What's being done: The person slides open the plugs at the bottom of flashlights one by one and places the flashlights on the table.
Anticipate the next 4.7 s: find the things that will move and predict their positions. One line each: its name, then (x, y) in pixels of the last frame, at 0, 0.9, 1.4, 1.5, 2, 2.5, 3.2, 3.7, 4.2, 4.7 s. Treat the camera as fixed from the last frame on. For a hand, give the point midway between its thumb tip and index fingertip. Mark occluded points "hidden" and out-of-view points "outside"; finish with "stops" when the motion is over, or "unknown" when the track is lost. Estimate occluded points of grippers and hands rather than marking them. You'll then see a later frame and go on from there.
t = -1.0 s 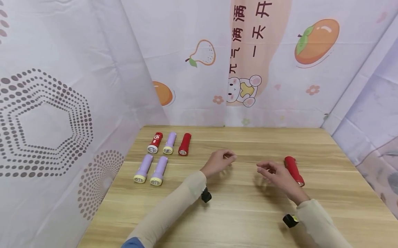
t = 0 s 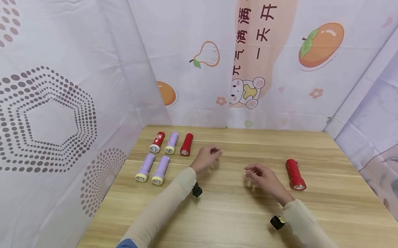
left hand: (221, 152) (201, 143) (193, 140) (191, 139) (187, 134) (185, 133) (181, 132) (180, 133) (181, 133) (183, 134)
right hand: (246, 172) (228, 169) (218, 169) (216, 169) (211, 169) (205, 168) (194, 164) (191, 159) (190, 155) (188, 154)

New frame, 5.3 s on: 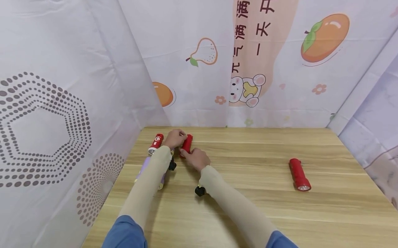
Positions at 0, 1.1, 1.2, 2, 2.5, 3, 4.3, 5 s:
solid red flashlight: (187, 145) (185, 146) (185, 146) (185, 147) (189, 149) (198, 154) (221, 177) (229, 183)
left hand: (184, 137) (183, 135) (183, 135) (183, 135) (188, 136) (196, 140) (219, 160) (226, 167)
right hand: (183, 157) (182, 155) (182, 155) (183, 155) (188, 157) (198, 162) (223, 186) (230, 192)

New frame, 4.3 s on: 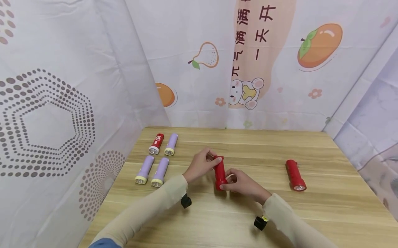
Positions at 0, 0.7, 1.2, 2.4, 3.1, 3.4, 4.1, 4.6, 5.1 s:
solid red flashlight: (220, 174) (227, 179) (227, 180) (228, 183) (229, 188) (230, 190) (230, 192) stops
left hand: (218, 159) (225, 166) (225, 167) (227, 171) (232, 178) (232, 184) (233, 190) (230, 186) (230, 186)
right hand: (221, 184) (228, 190) (228, 191) (227, 195) (227, 198) stops

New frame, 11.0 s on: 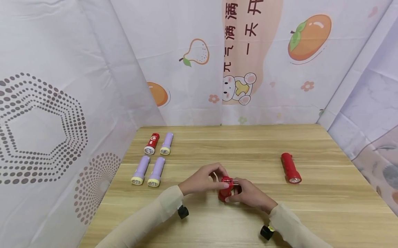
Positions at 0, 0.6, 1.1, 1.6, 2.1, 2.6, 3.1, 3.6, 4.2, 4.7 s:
solid red flashlight: (225, 189) (225, 189) (226, 189) (225, 187) (225, 184) (226, 181) (229, 180) (233, 178) (241, 176) (246, 174)
left hand: (227, 184) (226, 185) (226, 186) (225, 181) (224, 174) (225, 170) (229, 168) (233, 166) (241, 163) (246, 161)
right hand: (225, 197) (224, 196) (222, 198) (223, 198) (224, 195) (225, 193) (228, 192) (232, 190) (240, 187) (247, 185)

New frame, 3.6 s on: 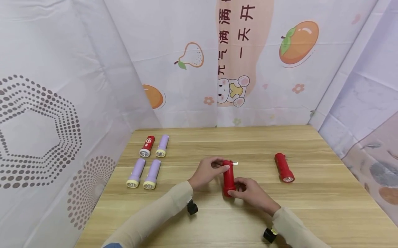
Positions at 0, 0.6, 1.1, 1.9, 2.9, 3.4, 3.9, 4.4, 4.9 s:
solid red flashlight: (228, 178) (236, 176) (241, 174) (246, 172) (252, 169) (256, 169) (259, 168) stops
left hand: (228, 166) (236, 164) (241, 161) (247, 159) (252, 157) (257, 156) (258, 157) (259, 156) (261, 157)
right hand: (228, 191) (235, 187) (242, 185) (247, 183) (253, 180) (259, 179) (261, 178) (264, 178) (264, 177)

